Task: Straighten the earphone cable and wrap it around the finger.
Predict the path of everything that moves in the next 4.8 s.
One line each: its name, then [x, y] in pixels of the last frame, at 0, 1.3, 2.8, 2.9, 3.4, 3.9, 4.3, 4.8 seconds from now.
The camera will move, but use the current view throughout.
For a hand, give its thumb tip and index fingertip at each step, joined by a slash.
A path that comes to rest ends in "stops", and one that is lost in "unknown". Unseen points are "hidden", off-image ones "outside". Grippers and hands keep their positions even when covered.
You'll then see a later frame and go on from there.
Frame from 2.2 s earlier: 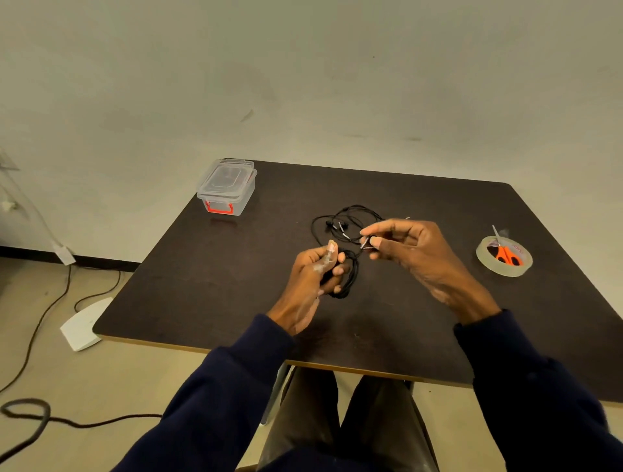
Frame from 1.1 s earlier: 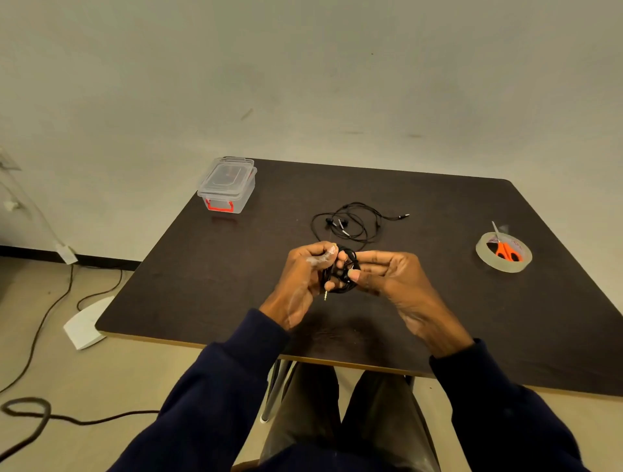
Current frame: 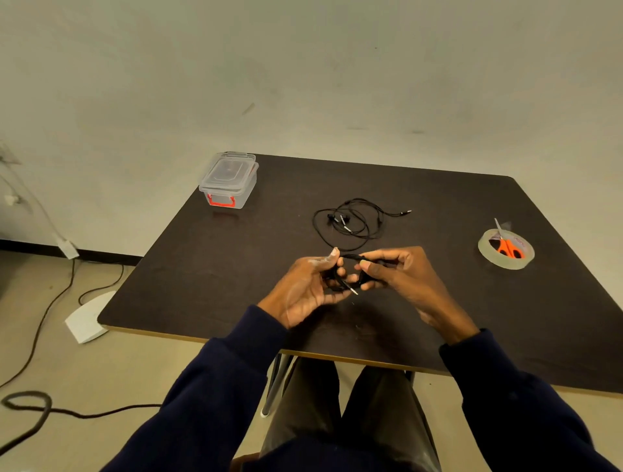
black wired earphones: [348, 272] [341, 288] [344, 289] stops
left hand: [339, 252]/[345, 262] [332, 281]/[332, 270] [333, 277]/[333, 267] [336, 281]/[338, 269] [339, 289]/[340, 267] [338, 289]/[340, 270] [338, 283]/[334, 268] [340, 275]/[337, 270]
right hand: [363, 265]/[359, 257] [351, 281]/[349, 273] [347, 292]/[350, 276] [346, 296]/[349, 276] [350, 293]/[351, 279] [348, 294]/[349, 272] [358, 298]/[358, 273] [358, 290]/[357, 270]

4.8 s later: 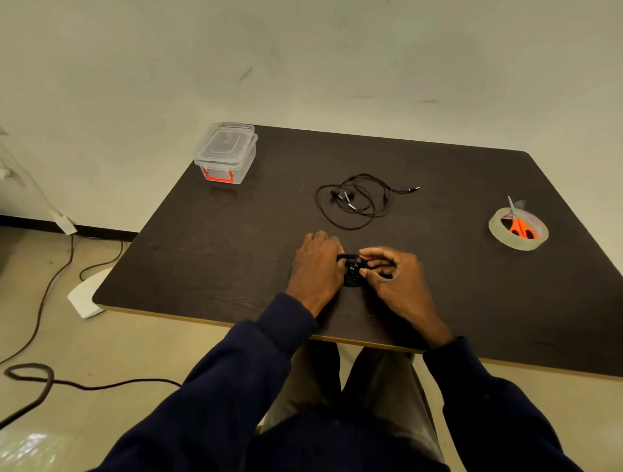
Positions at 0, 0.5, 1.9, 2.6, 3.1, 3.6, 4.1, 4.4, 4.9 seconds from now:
black wired earphones: [352, 269] [343, 265] [345, 251] [343, 268] [346, 268] [337, 270] stops
left hand: [344, 255]/[341, 249] [334, 256]/[338, 254] [332, 243]/[337, 238] [322, 247]/[326, 242] [339, 263]/[335, 246] [325, 254]/[331, 246] [315, 258]/[323, 245] [314, 264]/[318, 252] [322, 257]/[325, 252]
right hand: [362, 271]/[362, 250] [355, 260]/[355, 250] [375, 253]/[366, 245] [366, 266]/[366, 251] [359, 258]/[362, 243] [342, 259]/[344, 251] [343, 253]/[344, 247] [346, 254]/[344, 237] [331, 259]/[330, 251]

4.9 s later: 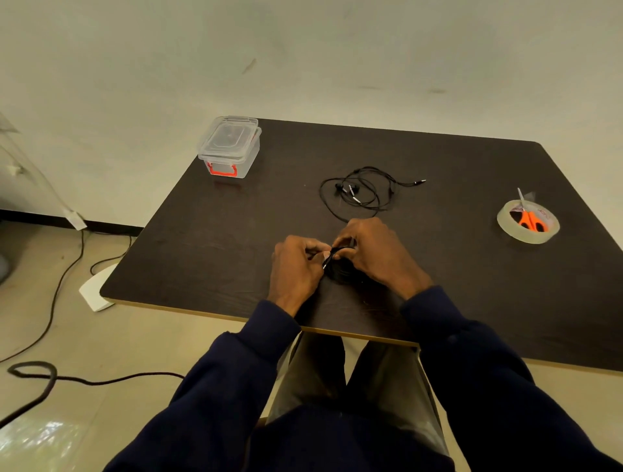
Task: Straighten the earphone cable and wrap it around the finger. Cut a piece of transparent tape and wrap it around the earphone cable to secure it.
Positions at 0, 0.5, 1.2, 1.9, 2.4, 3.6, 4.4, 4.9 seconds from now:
roll of transparent tape: [529, 222] [529, 222] [529, 222] [532, 215] [479, 229] [381, 230] [384, 229] [388, 214]
orange-handled scissors: [527, 215] [527, 215] [527, 215] [535, 207] [485, 221] [382, 219] [445, 232] [445, 232]
left hand: [325, 251]/[329, 246] [337, 254]/[335, 242] [302, 240]/[309, 234] [418, 206]/[423, 206] [417, 225]/[423, 220] [354, 221]/[358, 216] [354, 216]/[356, 213] [349, 186]/[356, 188]
right hand: [335, 253]/[334, 244] [345, 251]/[343, 239] [405, 245]/[403, 235] [510, 232]/[530, 220] [482, 252]/[468, 242] [373, 235]/[367, 221] [402, 234]/[406, 209] [396, 234]/[395, 228]

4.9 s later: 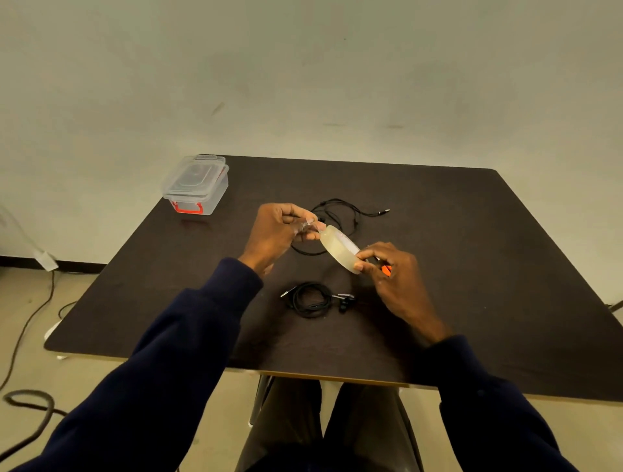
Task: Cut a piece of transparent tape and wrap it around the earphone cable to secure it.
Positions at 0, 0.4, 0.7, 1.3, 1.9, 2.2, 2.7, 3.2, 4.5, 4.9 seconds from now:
roll of transparent tape: [343, 249] [351, 251] [349, 258] [351, 260] [352, 257] [360, 246] [363, 241] [356, 244] stops
orange-handled scissors: [385, 268] [385, 268] [385, 268] [385, 268] [385, 268] [385, 268] [385, 268] [385, 268] [403, 267] [412, 242]
left hand: [307, 222]/[314, 223] [322, 222]/[328, 226] [318, 230]/[322, 231] [323, 249]/[323, 238] [329, 236]/[331, 233] [339, 229]/[341, 226] [333, 212]/[336, 217] [340, 199]/[341, 202] [351, 200]/[348, 200] [358, 198]/[354, 200]
right hand: [357, 267]/[355, 261] [361, 268]/[361, 261] [361, 273]/[355, 267] [361, 275]/[358, 264] [363, 273]/[359, 265] [358, 274]/[360, 259] [366, 272]/[368, 257] [361, 273]/[362, 254] [411, 292]/[410, 260] [398, 258]/[403, 239]

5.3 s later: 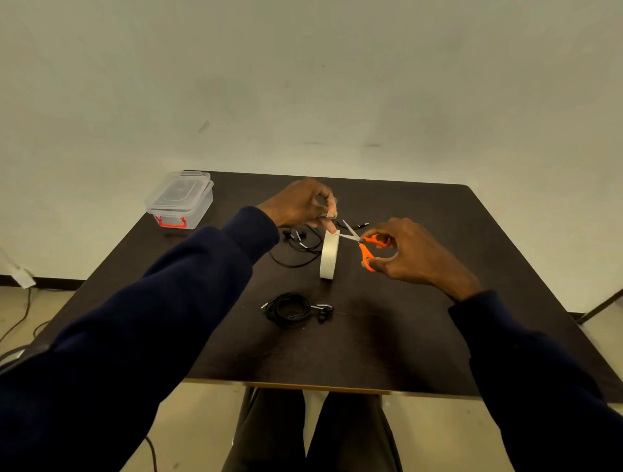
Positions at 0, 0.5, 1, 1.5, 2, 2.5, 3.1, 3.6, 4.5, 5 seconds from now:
orange-handled scissors: [363, 243] [358, 249] [356, 240] [349, 236] [353, 238] [353, 238] [354, 239] [369, 246] [400, 270] [400, 270]
right hand: [364, 261]/[365, 236] [361, 267]/[360, 241] [364, 255]/[356, 234] [362, 243]/[350, 234] [365, 245]/[354, 235] [366, 244]/[355, 237] [369, 240]/[355, 236] [385, 251]/[368, 247] [336, 253]/[344, 239] [333, 236]/[335, 234]

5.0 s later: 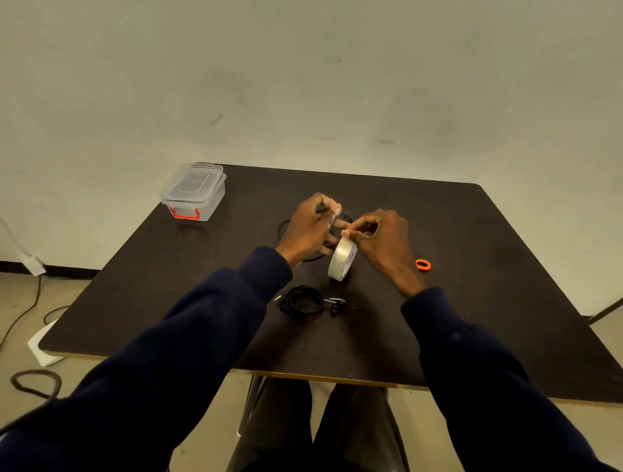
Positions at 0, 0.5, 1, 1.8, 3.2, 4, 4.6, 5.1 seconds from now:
roll of transparent tape: [343, 258] [338, 255] [340, 244] [355, 247] [405, 270] stops
piece of transparent tape: [334, 214] [317, 209] [313, 199] [321, 210] [301, 262] [303, 266] [306, 261] [304, 252]
left hand: [337, 209]/[337, 209] [307, 211]/[310, 209] [303, 199]/[305, 196] [315, 211]/[319, 213] [296, 266]/[302, 258] [299, 277]/[295, 262] [297, 279]/[294, 257] [283, 279]/[292, 261]
right hand: [347, 232]/[349, 229] [348, 226]/[351, 230] [355, 220]/[357, 219] [375, 241]/[377, 231] [311, 262]/[311, 261] [317, 262]/[312, 248] [316, 246]/[309, 265] [308, 249]/[308, 254]

